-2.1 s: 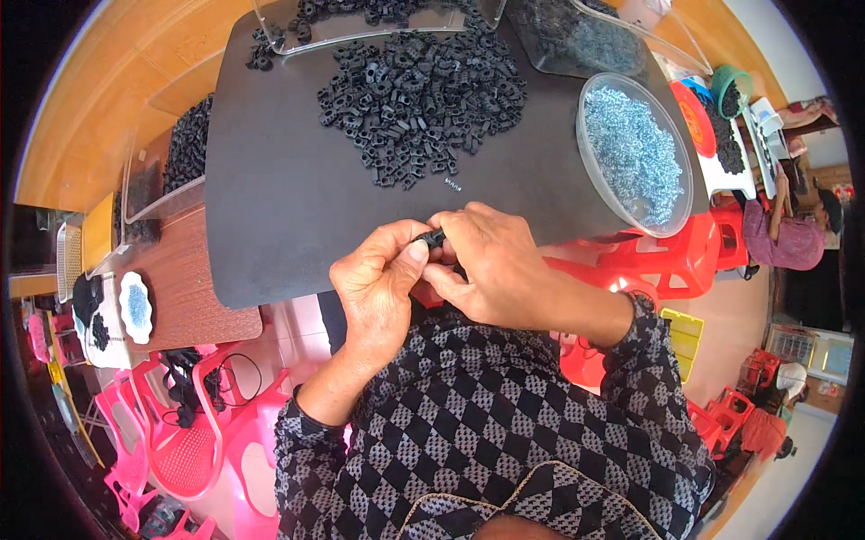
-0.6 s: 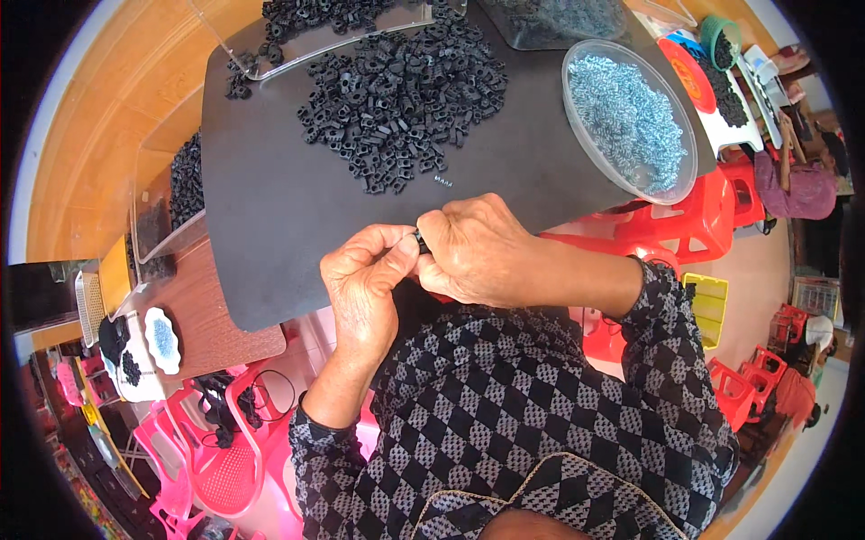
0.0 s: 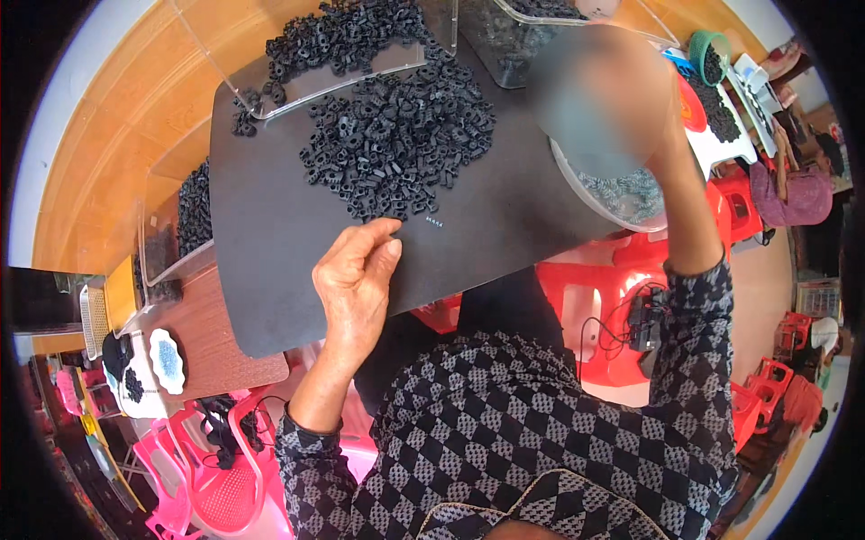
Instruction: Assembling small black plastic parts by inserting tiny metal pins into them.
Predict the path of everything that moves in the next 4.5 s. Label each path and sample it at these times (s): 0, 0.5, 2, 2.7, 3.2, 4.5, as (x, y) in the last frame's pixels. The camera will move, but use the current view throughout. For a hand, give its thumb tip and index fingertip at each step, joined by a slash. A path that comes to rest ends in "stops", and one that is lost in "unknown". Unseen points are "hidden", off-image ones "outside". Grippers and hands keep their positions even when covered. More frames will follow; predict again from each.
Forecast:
black plastic cord lock: (519, 113) outside hidden hidden hidden hidden
tiny metal spring: (434, 221) (434, 221) (443, 225) (446, 219) (406, 238) (399, 262)
black plastic housing: hidden hidden (338, 145) (354, 185) (394, 240) (385, 261)
left hand: (391, 246)/(392, 228) (345, 227)/(342, 213) (347, 155)/(334, 137) (344, 186)/(347, 180) (389, 244)/(395, 224) (373, 262)/(369, 245)
right hand: (590, 64)/(591, 40) (595, 6)/(606, 12) (452, 232)/(461, 227) (452, 228)/(464, 219) (415, 247)/(425, 236) (416, 262)/(418, 254)

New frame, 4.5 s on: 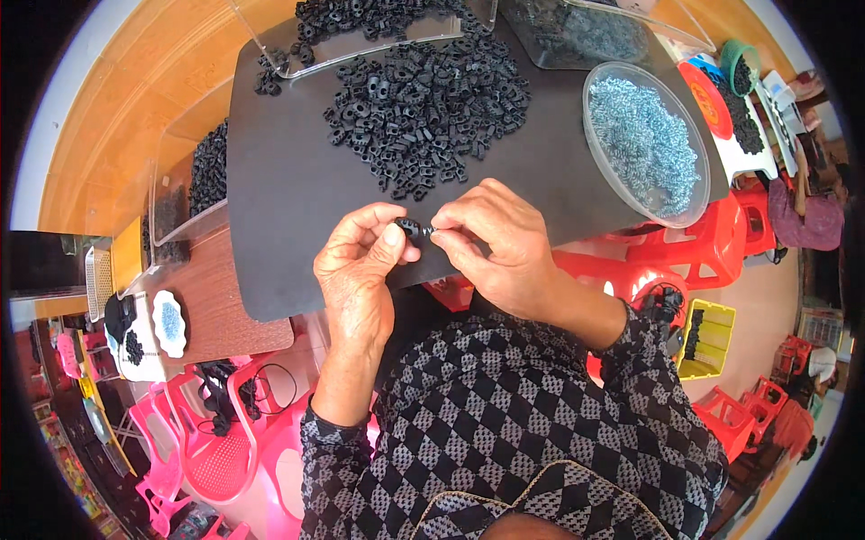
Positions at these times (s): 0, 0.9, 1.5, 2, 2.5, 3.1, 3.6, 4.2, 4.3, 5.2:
black plastic housing: (411, 229) (431, 255) (424, 251) (428, 243) (434, 247) (440, 262) (437, 263) (433, 273) (434, 270) (446, 243)
small black plastic plunger: hidden hidden (474, 184) (470, 206) (452, 240) (455, 257) (448, 259) (444, 269) (443, 266) (449, 230)
left hand: (399, 229)/(395, 211) (431, 259)/(427, 238) (422, 254)/(423, 242) (428, 248)/(427, 234) (432, 252)/(431, 233) (443, 269)/(441, 251) (443, 268)/(440, 251) (439, 276)/(441, 259) (441, 276)/(442, 259) (434, 235)/(444, 228)
right hand: (445, 233)/(449, 224) (453, 267)/(447, 248) (471, 188)/(478, 174) (478, 211)/(483, 199) (460, 250)/(468, 232) (463, 262)/(469, 252) (459, 260)/(474, 255) (452, 266)/(466, 263) (452, 264)/(465, 261) (456, 263)/(452, 213)

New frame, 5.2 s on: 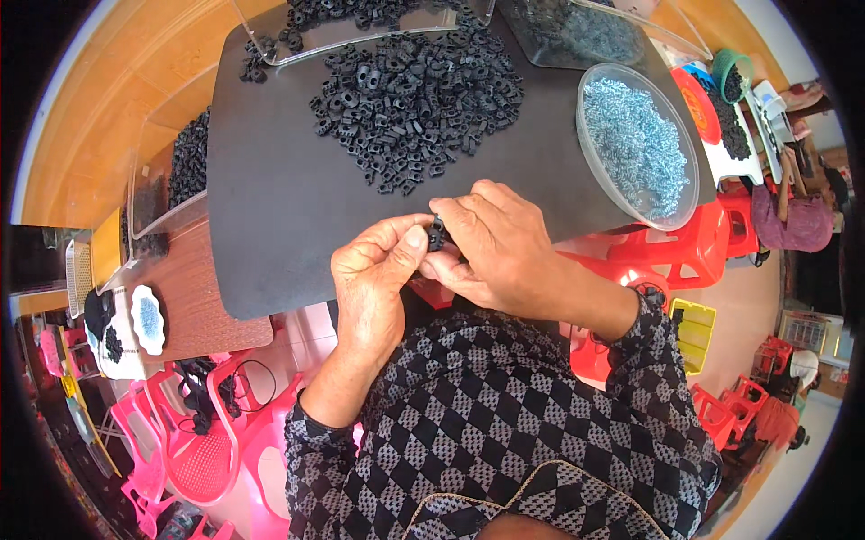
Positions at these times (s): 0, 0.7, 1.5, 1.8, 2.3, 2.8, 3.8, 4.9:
black plastic housing: (435, 238) (437, 250) (440, 248) (512, 176) outside hidden hidden hidden
black plastic housing: hidden hidden hidden hidden hidden (319, 127) (411, 240) (406, 251)
left hand: (423, 229)/(433, 222) (433, 257)/(433, 243) (424, 243)/(439, 245) (397, 231)/(410, 225) (298, 156)/(295, 135) (317, 138)/(317, 120) (407, 242)/(408, 231) (404, 253)/(399, 238)
right hand: (444, 259)/(442, 207) (438, 267)/(454, 237) (441, 266)/(454, 238) (504, 190)/(518, 157) outside (637, 1)/outside (556, 193)/(561, 186) (633, 179)/(639, 177)

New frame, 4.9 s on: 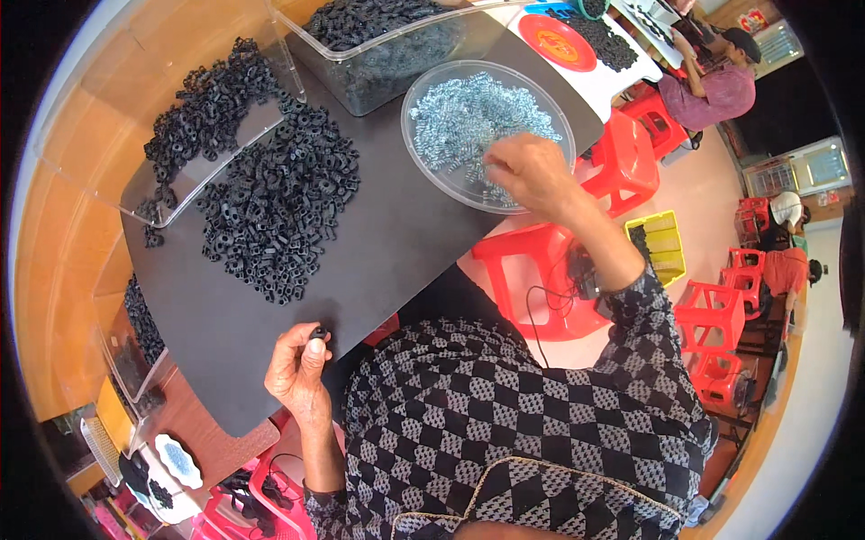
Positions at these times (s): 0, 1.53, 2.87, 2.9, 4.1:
black plastic housing: (319, 335) (321, 335) (296, 294) (297, 296) (296, 324)
tiny metal spring: hidden hidden (340, 266) (339, 271) (302, 316)
left hand: (317, 338)/(310, 327) (319, 338)/(314, 328) (291, 297)/(291, 284) (292, 299)/(292, 285) (295, 329)/(292, 316)
right hand: (492, 167)/(496, 162) (476, 165)/(473, 160) (352, 262)/(350, 253) (350, 265)/(348, 256) (354, 271)/(334, 252)

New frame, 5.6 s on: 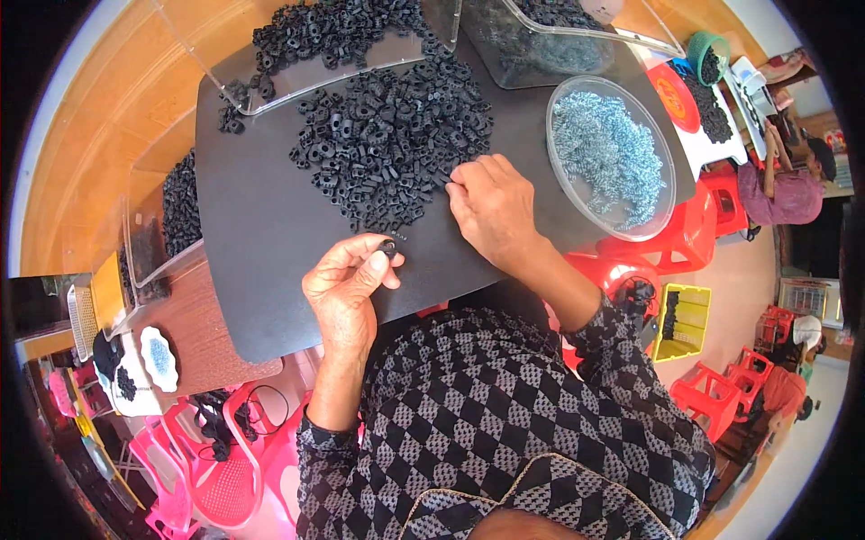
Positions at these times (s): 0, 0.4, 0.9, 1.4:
black plastic housing: (387, 248) (405, 244) (407, 249) (409, 250)
small black plastic plunger: hidden (448, 191) (422, 244) (426, 251)
left hand: (382, 250)/(382, 237) (401, 249)/(401, 233) (406, 250)/(406, 235) (401, 253)/(410, 238)
right hand: (453, 190)/(463, 186) (457, 194)/(464, 188) (437, 249)/(441, 240) (438, 254)/(438, 249)

